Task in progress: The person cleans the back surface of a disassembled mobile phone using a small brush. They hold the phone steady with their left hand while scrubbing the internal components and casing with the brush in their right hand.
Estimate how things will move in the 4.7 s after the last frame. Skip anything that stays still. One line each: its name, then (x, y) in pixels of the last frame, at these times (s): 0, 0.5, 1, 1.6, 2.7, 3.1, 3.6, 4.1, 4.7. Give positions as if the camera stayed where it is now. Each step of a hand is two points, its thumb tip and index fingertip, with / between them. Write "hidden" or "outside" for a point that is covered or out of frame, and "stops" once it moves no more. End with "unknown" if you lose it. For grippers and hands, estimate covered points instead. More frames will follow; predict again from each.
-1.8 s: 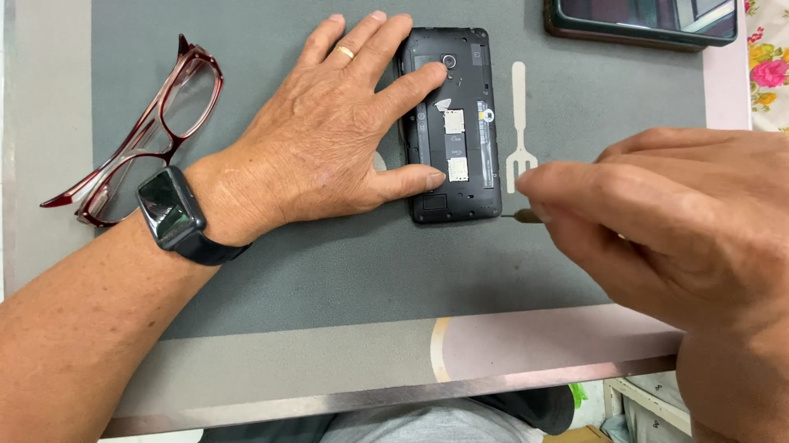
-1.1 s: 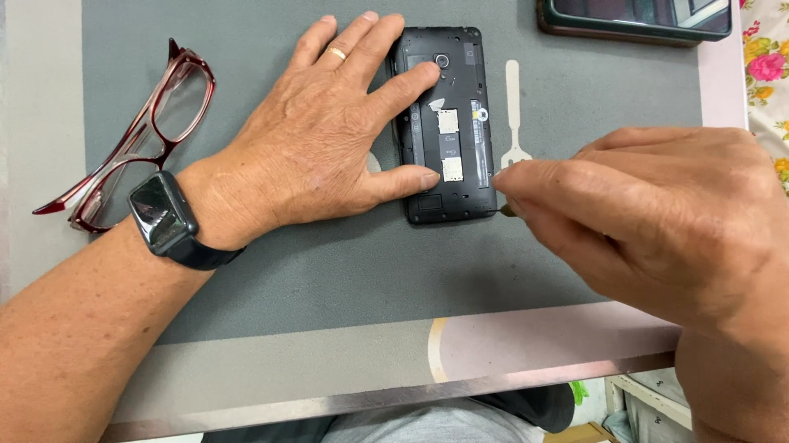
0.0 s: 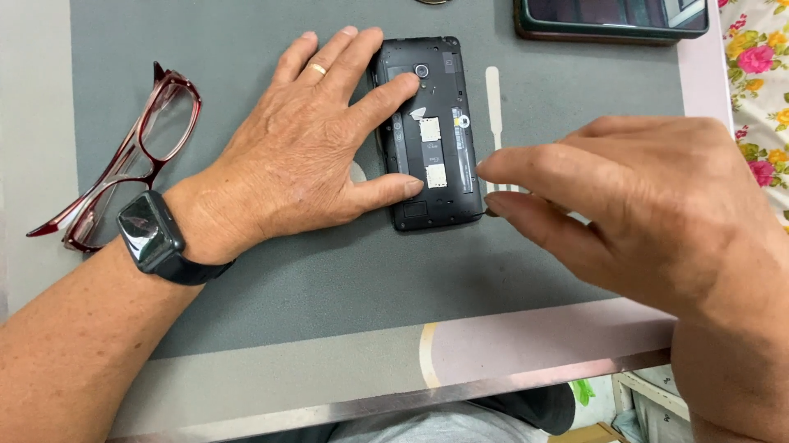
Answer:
small olive-brown precision screwdriver: (496, 212) (497, 213) (495, 213) (492, 214) (517, 213) (527, 211) (540, 208) (491, 217) (548, 211)
right hand: (498, 188)/(495, 175) (500, 176)/(495, 178) (527, 245)/(455, 251) (508, 186)/(509, 202) (544, 210)/(513, 206) (547, 208)/(473, 205) (507, 234)/(508, 141) (531, 207)/(510, 216) (515, 211)/(573, 208)

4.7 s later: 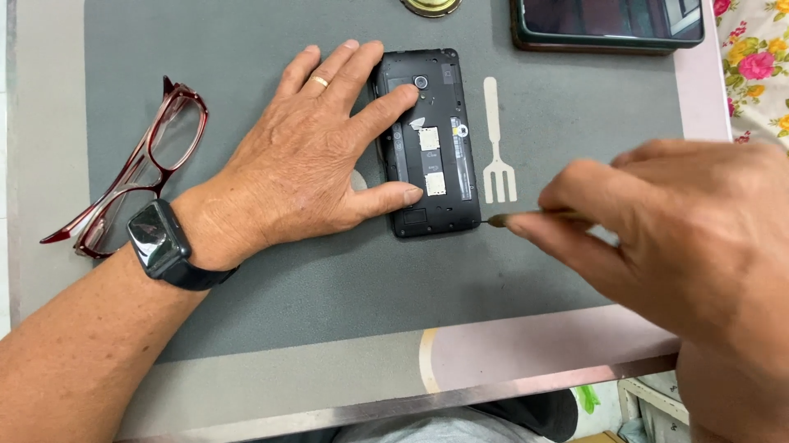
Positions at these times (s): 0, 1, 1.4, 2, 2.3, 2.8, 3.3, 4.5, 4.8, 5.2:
small olive-brown precision screwdriver: (545, 217) (499, 221) (507, 220) (519, 218) (481, 220) (487, 221) (493, 221) (539, 210) (522, 214) (496, 220)
right hand: (512, 217)/(569, 214) (527, 199)/(490, 208) (539, 242)/(466, 235) (499, 221)/(488, 190) (490, 207)/(493, 189) (495, 207)/(493, 181) (521, 211)/(471, 204) (517, 215)/(517, 166) (501, 217)/(573, 228) (525, 197)/(488, 185)

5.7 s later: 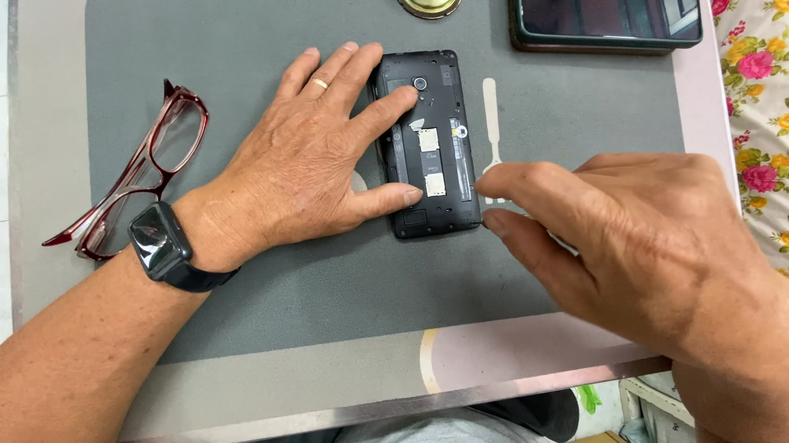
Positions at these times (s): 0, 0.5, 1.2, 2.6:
small olive-brown precision screwdriver: (485, 224) (488, 225) (495, 223) (505, 220)
right hand: (499, 204)/(499, 189) (513, 207)/(470, 206) (518, 198)/(491, 202) (543, 185)/(489, 189)

